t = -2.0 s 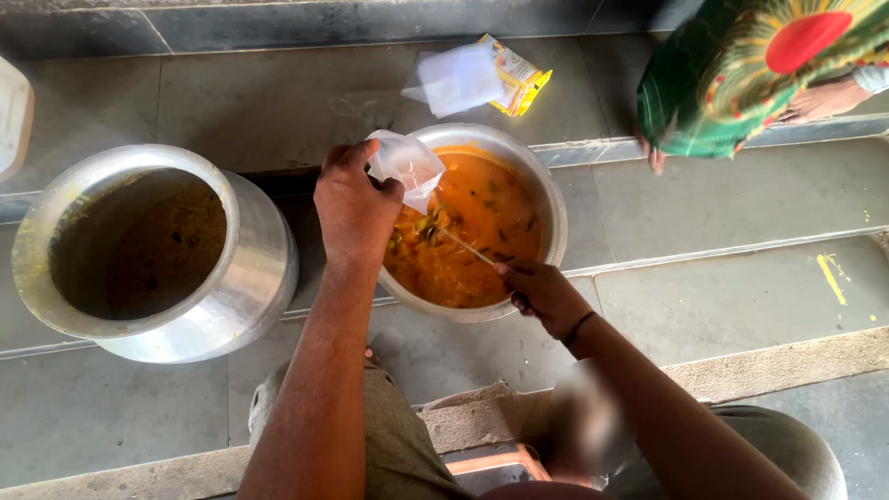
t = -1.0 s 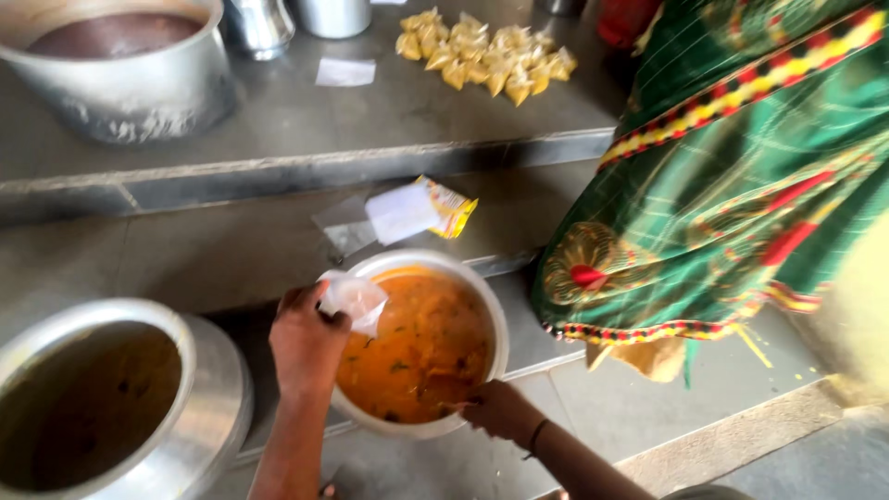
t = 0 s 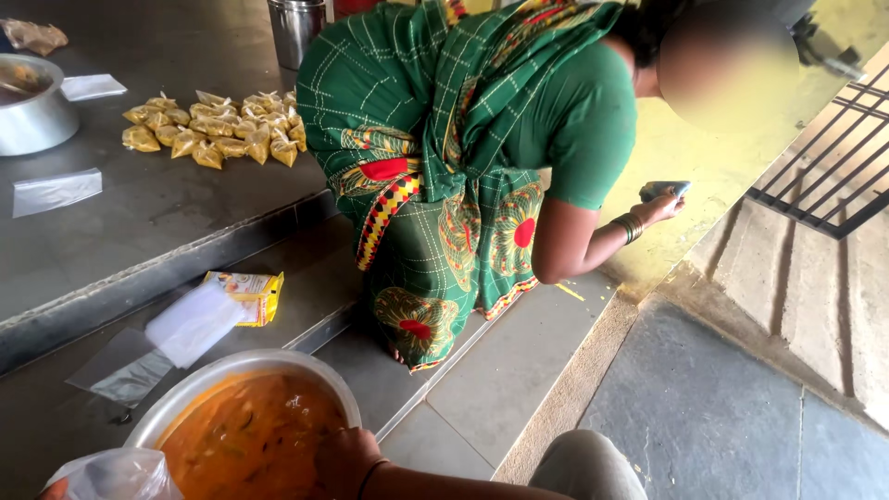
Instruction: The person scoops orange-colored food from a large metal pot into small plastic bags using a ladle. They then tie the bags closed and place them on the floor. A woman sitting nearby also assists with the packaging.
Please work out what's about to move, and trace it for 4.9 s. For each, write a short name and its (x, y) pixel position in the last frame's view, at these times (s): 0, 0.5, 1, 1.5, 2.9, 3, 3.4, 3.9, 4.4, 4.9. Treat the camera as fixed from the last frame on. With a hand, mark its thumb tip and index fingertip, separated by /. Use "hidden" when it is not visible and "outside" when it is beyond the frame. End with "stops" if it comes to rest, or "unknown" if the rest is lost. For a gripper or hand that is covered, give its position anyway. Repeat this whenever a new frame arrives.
small clear plastic bag: (118, 479) (108, 475) (105, 489) (105, 481) (160, 496) (152, 499) stops
long-handled steel ladle: (258, 465) (262, 463) (265, 462) (339, 452) (305, 496) (298, 495) (305, 446) (299, 427) (269, 483) (320, 496)
left hand: (112, 482)/(81, 460) (100, 482)/(59, 462) outside/(45, 499) outside/(41, 489) outside/(100, 488) outside/(93, 490) outside/(80, 496) stops
right hand: (326, 473)/(333, 466) outside/(324, 499) (300, 464)/(302, 454) (357, 458)/(358, 452) (340, 491)/(346, 485) (334, 488)/(340, 485) (347, 457)/(343, 446) (336, 439)/(334, 430) (311, 489)/(307, 476) (368, 488)/(364, 481)

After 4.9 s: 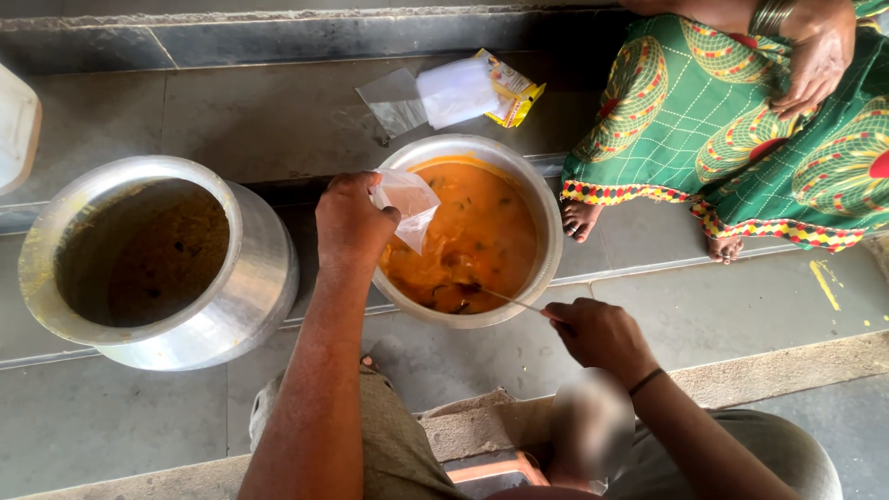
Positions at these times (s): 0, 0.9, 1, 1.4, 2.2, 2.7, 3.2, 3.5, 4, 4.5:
small clear plastic bag: (408, 207) (409, 207) (409, 206) (408, 208) (414, 209) (412, 208) (364, 181) (355, 169) (367, 166) (368, 171)
long-handled steel ladle: (508, 299) (506, 276) (506, 282) (533, 248) (492, 267) (515, 259) (475, 300) (458, 259) (521, 237) hidden
left hand: (391, 213)/(375, 177) (393, 213)/(377, 176) (393, 214)/(378, 177) (392, 215)/(378, 177) (397, 217)/(383, 176) (396, 216)/(382, 175) (351, 194)/(328, 158) (342, 189)/(316, 154) (352, 185)/(330, 149) (351, 185)/(332, 149)
right hand: (552, 321)/(549, 313) (545, 309)/(542, 296) (554, 318)/(548, 303) (569, 284)/(567, 275) (538, 301)/(534, 294) (545, 289)/(546, 285) (498, 307)/(504, 320) (485, 270)/(494, 284) (531, 246)/(538, 252) (516, 297)/(515, 299)

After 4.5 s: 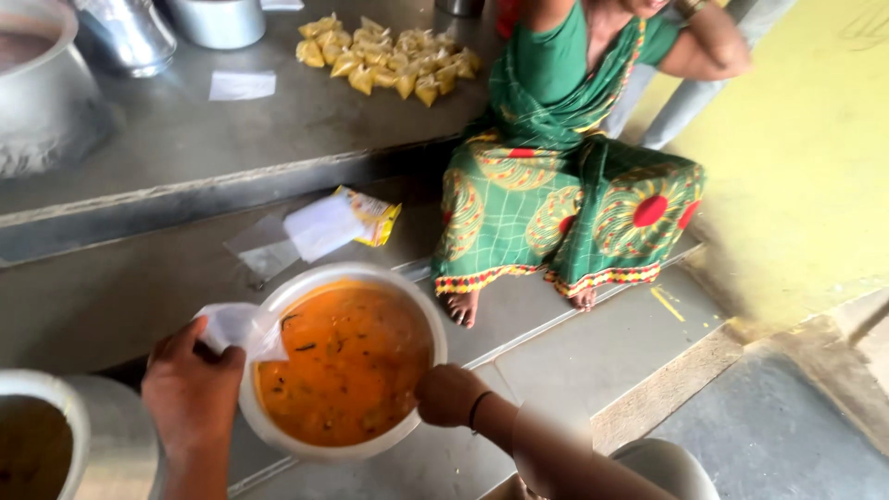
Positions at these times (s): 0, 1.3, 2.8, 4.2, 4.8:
long-handled steel ladle: hidden (383, 329) (359, 338) (386, 334) (404, 310)
right hand: (427, 403)/(427, 404) (403, 348)/(399, 354) (408, 344)/(396, 336) (441, 339)/(431, 333) (451, 318)/(438, 312)

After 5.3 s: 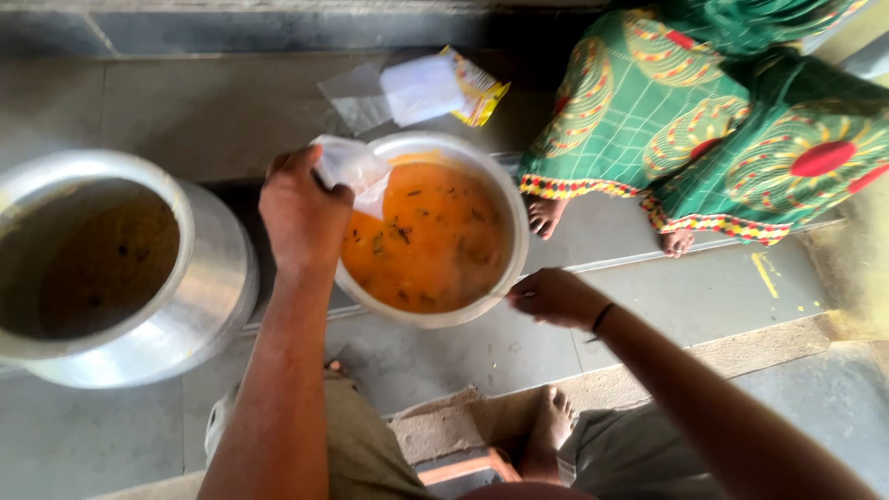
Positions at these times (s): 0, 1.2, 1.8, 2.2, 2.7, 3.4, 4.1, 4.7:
small clear plastic bag: (354, 172) (355, 179) (354, 177) (358, 180) (357, 180) (360, 183) (359, 188) (363, 191)
long-handled steel ladle: (503, 294) hidden (440, 247) (438, 265) (437, 290) (437, 280) (437, 271) hidden
left hand: (333, 184)/(316, 146) (341, 189)/(321, 152) (340, 190)/(318, 151) (343, 192)/(322, 153) (342, 194)/(322, 154) (345, 195)/(328, 158) (349, 202)/(329, 163) (351, 205)/(333, 165)
right hand: (516, 302)/(512, 301) (494, 309)/(492, 313) (459, 275)/(457, 270) (500, 300)/(500, 303) (450, 297)/(450, 302) (503, 305)/(504, 307) (455, 291)/(454, 290) (501, 314)/(502, 318)

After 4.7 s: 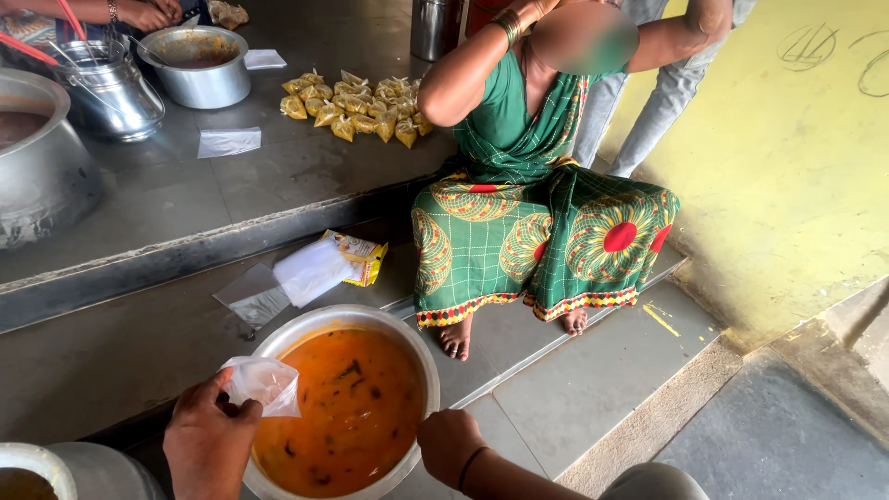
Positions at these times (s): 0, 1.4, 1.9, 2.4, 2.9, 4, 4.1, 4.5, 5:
long-handled steel ladle: hidden (369, 455) (372, 456) (369, 459) (366, 456) (395, 444) (388, 452) (356, 424) (416, 401)
right hand: (437, 450)/(441, 452) (394, 466)/(403, 471) (394, 466)/(403, 473) (394, 469)/(399, 474) (390, 469)/(388, 467) (411, 448)/(414, 449) (399, 451)/(409, 454) (373, 429)/(372, 425) (437, 410)/(436, 407)

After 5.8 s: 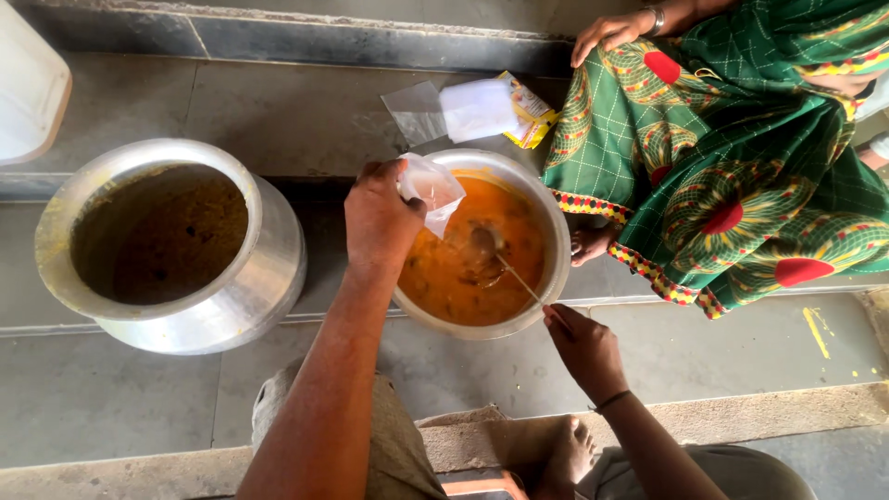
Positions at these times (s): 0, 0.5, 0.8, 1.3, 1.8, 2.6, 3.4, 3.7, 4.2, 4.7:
small clear plastic bag: (432, 190) (427, 196) (423, 200) (418, 206) (424, 214) (425, 224) (421, 244) (429, 260) (436, 260) (441, 255)
long-handled steel ladle: (517, 276) (492, 287) (494, 297) (498, 316) (494, 298) (494, 306) (527, 293) (548, 282) (533, 281) (534, 277)
left hand: (415, 202)/(404, 163) (358, 230)/(344, 213) (285, 230)/(270, 210) (403, 214)/(390, 176) (404, 219)/(398, 181) (407, 228)/(403, 193) (407, 244)/(403, 206) (413, 256)/(414, 221) (430, 260)/(426, 225) (438, 259)/(431, 219)
right hand: (550, 318)/(552, 304) (530, 316)/(524, 306) (472, 324)/(467, 312) (544, 359)/(542, 345) (522, 339)/(522, 324) (514, 327)/(518, 321) (581, 345)/(568, 355) (610, 348)/(592, 342) (594, 355)/(586, 332) (583, 354)/(581, 328)

